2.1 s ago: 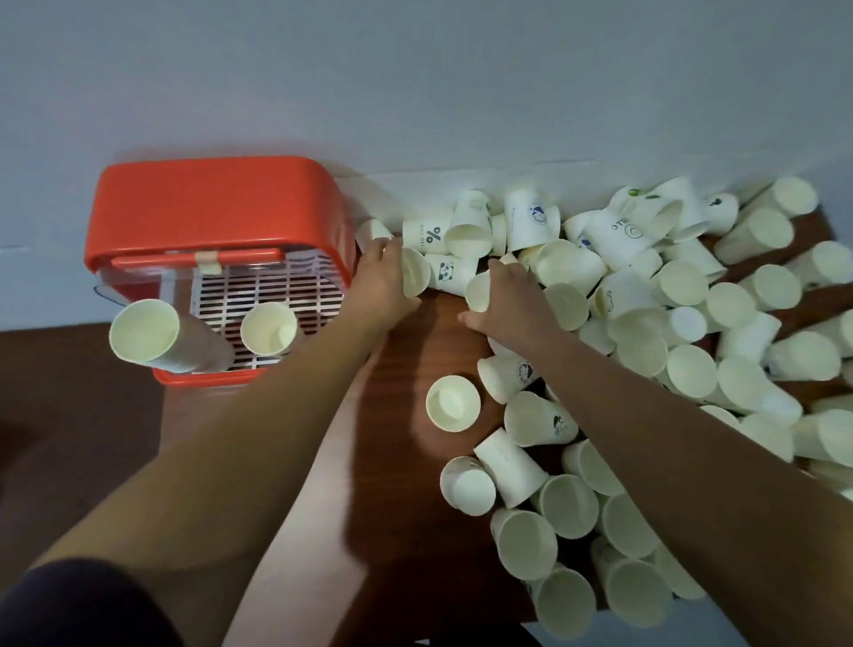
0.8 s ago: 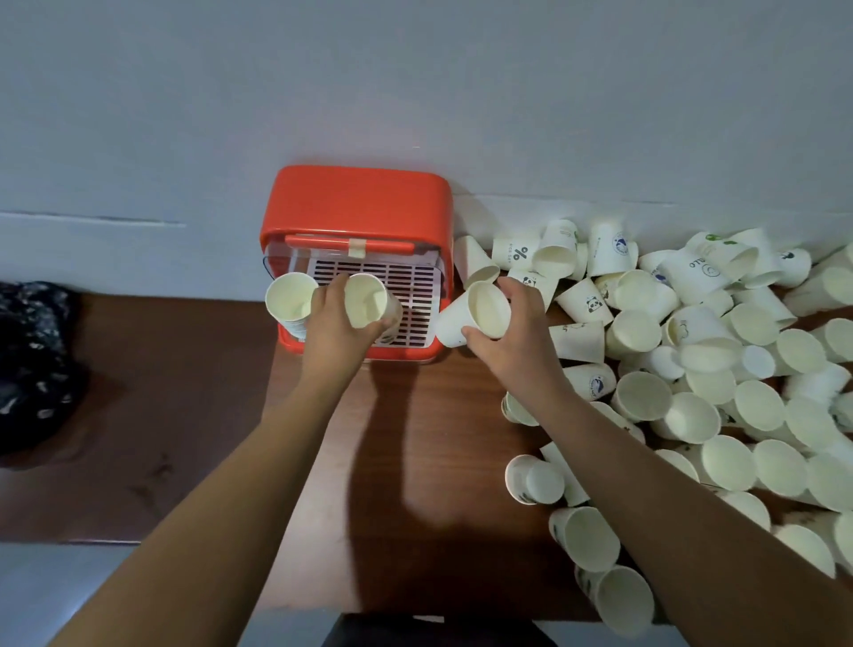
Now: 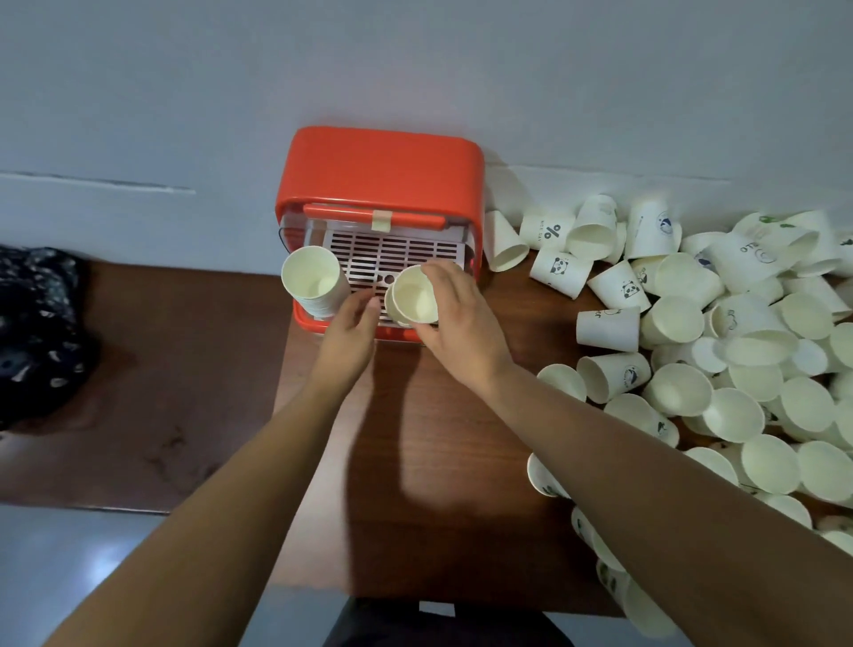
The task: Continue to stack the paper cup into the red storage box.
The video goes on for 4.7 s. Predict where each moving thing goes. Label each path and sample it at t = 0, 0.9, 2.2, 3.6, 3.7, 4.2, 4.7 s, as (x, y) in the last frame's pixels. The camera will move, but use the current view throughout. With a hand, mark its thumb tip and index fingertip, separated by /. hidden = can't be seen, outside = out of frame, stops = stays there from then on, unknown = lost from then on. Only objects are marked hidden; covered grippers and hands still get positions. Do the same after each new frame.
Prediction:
white paper cup: (561, 384) (561, 384) (558, 383) (410, 297) (410, 296) hidden hidden
paper cup with green print: (544, 476) (544, 476) (539, 453) (471, 315) (462, 304) (406, 280) (400, 272)
left hand: (375, 302)/(378, 294) (422, 377)/(423, 368) (552, 405)/(563, 353) (403, 316)/(385, 280) (407, 305)/(396, 290) (390, 284)/(382, 267) (402, 296)/(384, 254)
right hand: (418, 323)/(428, 271) (529, 383)/(547, 346) (549, 468)/(568, 441) (493, 328)/(510, 306) (483, 319)/(496, 295) (425, 283)/(440, 252) (412, 282)/(416, 255)

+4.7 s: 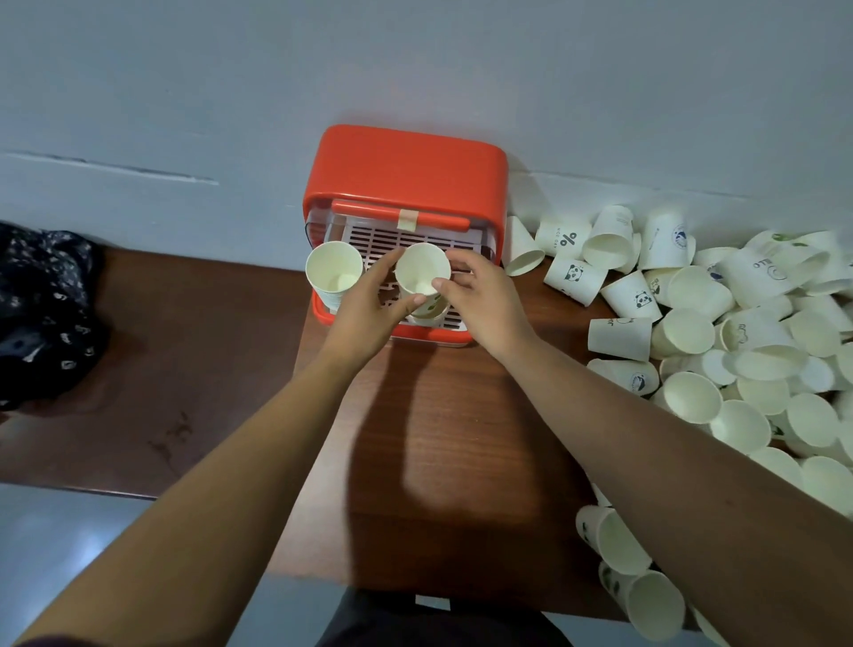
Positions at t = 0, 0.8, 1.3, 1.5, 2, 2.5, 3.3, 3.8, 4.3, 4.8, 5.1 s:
paper cup with green print: (422, 271) (423, 296) (423, 296) (423, 296) (423, 296) (423, 296) hidden hidden hidden hidden hidden
white printed paper cup: (610, 536) (610, 536) (610, 536) (610, 536) (618, 543) (539, 451) (427, 295) (405, 306) hidden hidden hidden
paper cup with green leaves: (646, 600) (646, 600) (646, 600) (646, 600) (638, 601) (644, 517) (518, 331) (436, 281) (406, 290) (410, 288) (414, 269)
tall stack of paper cups: (333, 273) (333, 273) (333, 273) (333, 273) (333, 273) (333, 273) (333, 273) (333, 273) (343, 275) (353, 267) (358, 248)
shorter stack of paper cups: (428, 308) (428, 308) (428, 308) (428, 308) (428, 308) (428, 308) (428, 308) (428, 308) (410, 299) (413, 296) (414, 276)
left hand: (425, 295)/(408, 253) (415, 319)/(397, 288) (598, 490)/(602, 456) (609, 558)/(634, 487) (615, 584)/(641, 519) (550, 493)/(542, 412) (423, 317)/(424, 260) (373, 322)/(375, 284) (352, 309)/(316, 266) (370, 290)/(332, 249) (381, 267)/(345, 238)
right hand: (435, 281)/(439, 255) (479, 326)/(498, 298) (714, 545)/(751, 516) (680, 616)/(705, 587) (639, 646)/(655, 596) (641, 546)/(666, 482) (508, 341)/(543, 300) (425, 293)/(454, 255) (392, 313)/(415, 264) (393, 319)/(424, 265) (396, 297)/(429, 260)

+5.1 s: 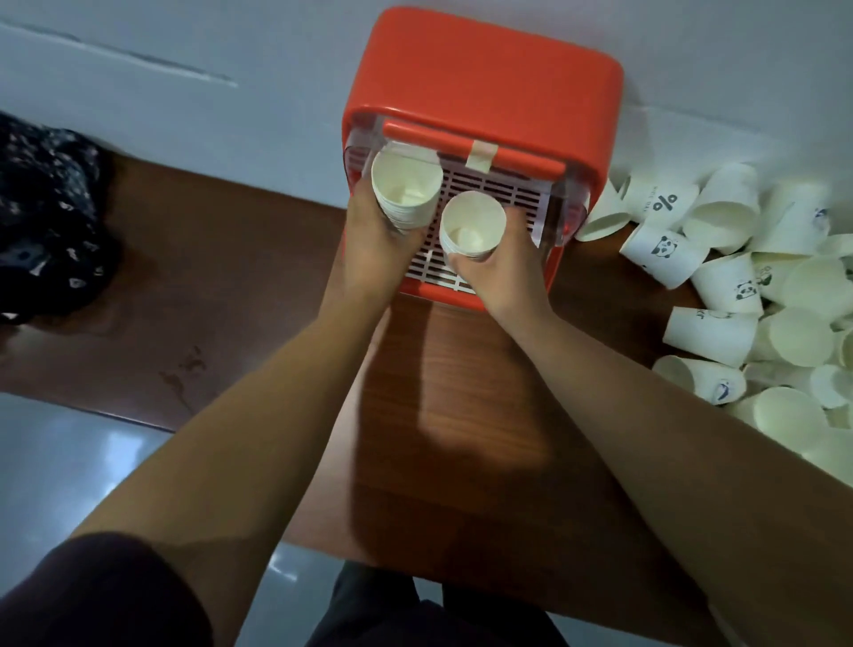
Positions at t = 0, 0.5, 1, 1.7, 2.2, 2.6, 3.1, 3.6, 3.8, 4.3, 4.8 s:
paper cup with green leaves: (473, 221) (468, 199) (451, 240) (455, 240) (455, 240) (455, 240) (455, 240) (455, 240) hidden hidden hidden
tall stack of paper cups: (407, 187) (404, 161) stops
shorter stack of paper cups: (471, 229) (467, 207) (451, 249) stops
paper cup with yellow mark: (674, 487) (674, 487) (674, 487) (674, 487) (675, 493) (643, 500) (536, 431) (430, 257) (434, 212) (452, 216) (453, 244)
paper cup with dark logo: (729, 448) (729, 448) (729, 448) (729, 448) (737, 461) (699, 439) (666, 421) (615, 363) (610, 315) (549, 285) (530, 248)
left hand: (434, 216)/(393, 172) (426, 180)/(390, 160) (420, 242)/(418, 223) (584, 405)/(584, 396) (639, 502)/(692, 461) (611, 507)/(648, 470) (541, 469)/(528, 395) (462, 305)/(399, 224) (456, 258)/(405, 157) (464, 251)/(445, 167) (450, 295)/(440, 210)
right hand: (447, 255)/(493, 211) (445, 232)/(486, 185) (434, 279)/(467, 221) (718, 477)/(770, 447) (757, 517)/(792, 486) (719, 485)/(735, 453) (687, 465)/(705, 409) (625, 388)/(657, 323) (609, 328)/(652, 272) (543, 290)/(596, 232) (517, 261)/(570, 201)

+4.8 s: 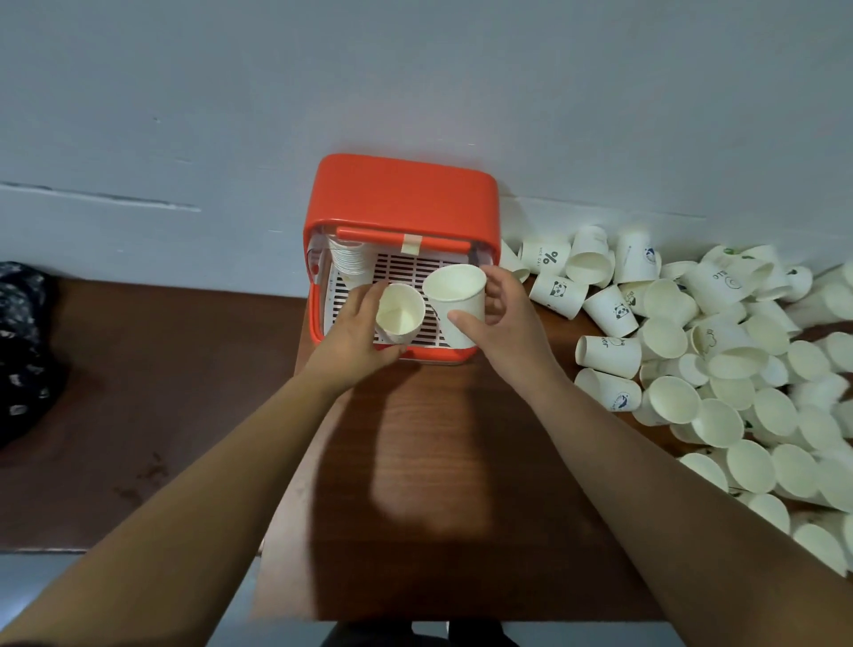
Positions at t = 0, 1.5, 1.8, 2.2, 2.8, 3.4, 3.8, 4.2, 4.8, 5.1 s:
paper cup with dark logo: (457, 303) (396, 303) (396, 303) (396, 303) (396, 303) (396, 303) (396, 303) hidden hidden hidden
white paper cup: (642, 510) (642, 510) (642, 510) (648, 503) (594, 472) (484, 459) (448, 402) (399, 299) (394, 303) (382, 302)
white printed paper cup: (694, 585) (694, 585) (694, 585) (682, 583) (643, 544) (547, 474) (535, 381) (486, 312) (445, 289) (415, 276)
white paper cup: (709, 536) (709, 536) (709, 536) (709, 536) (676, 501) (569, 430) (565, 453) stops
paper cup with smiley print: (782, 589) (782, 589) (782, 589) (782, 589) (753, 569) (700, 560) (670, 555) stops
left hand: (405, 348)/(386, 286) (456, 409)/(453, 398) (614, 494)/(611, 466) (679, 550)/(663, 470) (625, 507)/(608, 454) (503, 485)/(478, 445) (469, 418)/(446, 384) (414, 306)/(376, 272) (415, 324)/(386, 276) (388, 319)/(374, 283)
right hand: (449, 312)/(477, 267) (617, 434)/(635, 403) (723, 557)/(737, 518) outside/(715, 576) (685, 592)/(677, 525) (570, 514)/(570, 455) (548, 419)/(561, 356) (491, 342)/(508, 277) (447, 314)/(467, 261) (408, 300)/(431, 247)

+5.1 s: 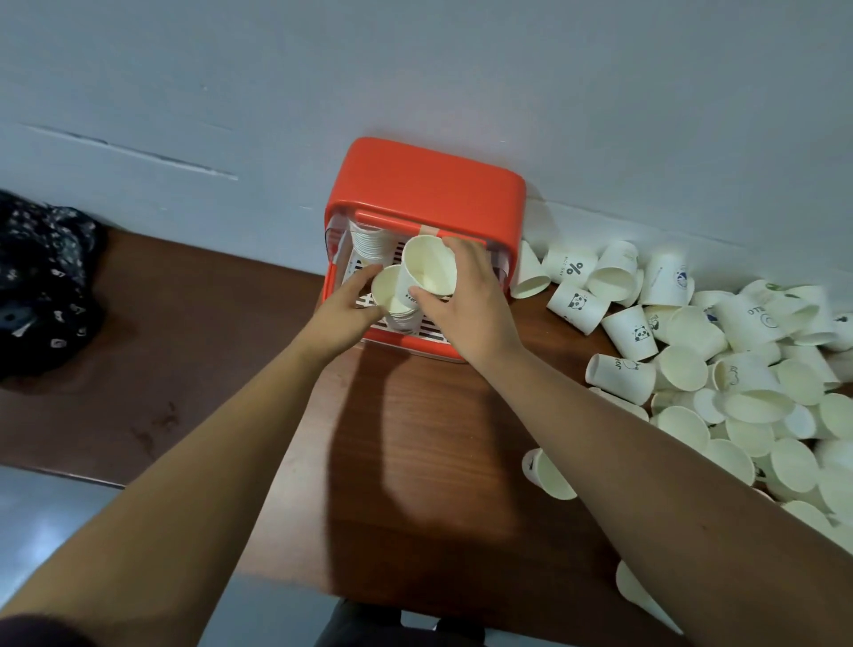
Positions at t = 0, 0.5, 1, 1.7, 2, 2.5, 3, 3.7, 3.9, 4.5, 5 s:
shorter stack of paper cups: (399, 302) (399, 302) (399, 302) (399, 302) (399, 302) (399, 302) (399, 302) (399, 302) (399, 302) (405, 293) (427, 266)
white printed paper cup: (426, 268) (399, 280) (392, 285) (394, 288) (394, 288) (394, 288) (394, 288) hidden hidden hidden hidden
white paper cup: (549, 472) (549, 472) (549, 472) (549, 472) (567, 466) (544, 470) (366, 329) (397, 292) (381, 290) hidden hidden
paper cup with smiley print: (644, 595) (644, 595) (644, 595) (644, 595) (638, 610) (588, 552) (512, 373) (451, 270) (414, 268) (411, 285) (433, 252)
left hand: (394, 307)/(387, 270) (369, 260)/(391, 270) (370, 287)/(378, 266) (498, 454)/(489, 429) (586, 509)/(571, 425) (558, 503)/(546, 446) (398, 359)/(353, 301) (414, 326)/(399, 262) (380, 324)/(376, 270) (383, 315)/(385, 285) (408, 277)/(405, 265)
right hand: (414, 290)/(446, 241) (389, 301)/(412, 254) (379, 315)/(410, 267) (625, 492)/(640, 448) (644, 614)/(652, 545) (617, 613)/(626, 541) (511, 417)/(542, 354) (428, 294)/(471, 251) (390, 296)/(430, 247) (386, 324)/(426, 278) (421, 284)/(442, 261)

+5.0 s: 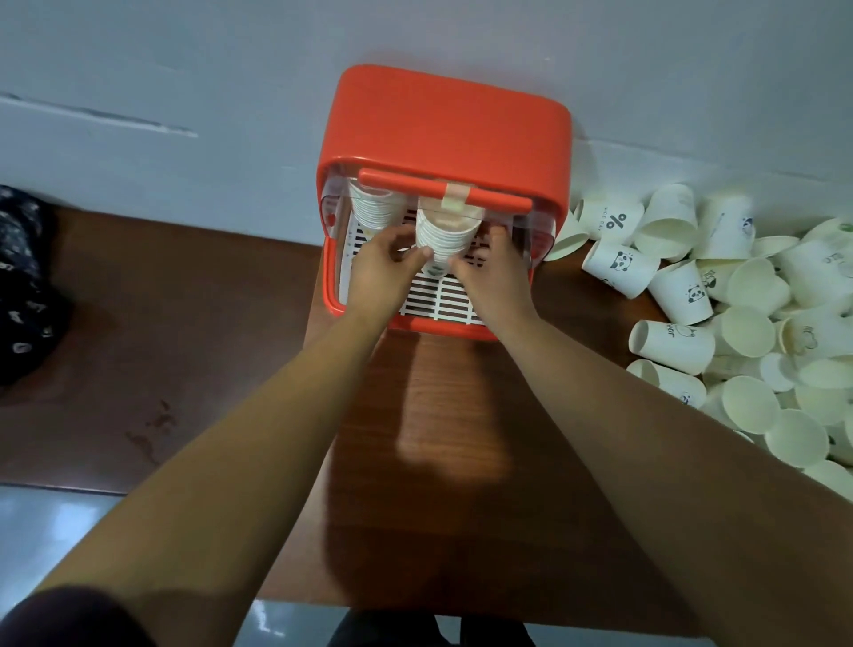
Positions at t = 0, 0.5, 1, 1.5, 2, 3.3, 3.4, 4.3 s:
shorter stack of paper cups: (446, 232) (429, 227) stops
plain white paper cup: (566, 236) (566, 236) (566, 236) (575, 220) (571, 269) (470, 282) (473, 290) (508, 278)
paper cup with green tree: (668, 221) (668, 221) (668, 221) (664, 228) (673, 213) (570, 306) (562, 307) (505, 307)
left hand: (427, 249)/(420, 233) (418, 255)/(413, 235) (587, 314)/(595, 293) (572, 248)/(581, 223) (559, 281)/(577, 275) (437, 288)/(444, 267) (443, 294)/(448, 277) (513, 271)/(497, 248)
right hand: (444, 257)/(467, 225) (441, 249)/(462, 230) (679, 309)/(703, 276) (714, 233)/(678, 192) (696, 239)/(707, 197) (562, 330)/(587, 299) (555, 330)/(581, 296) (511, 300)/(521, 264)

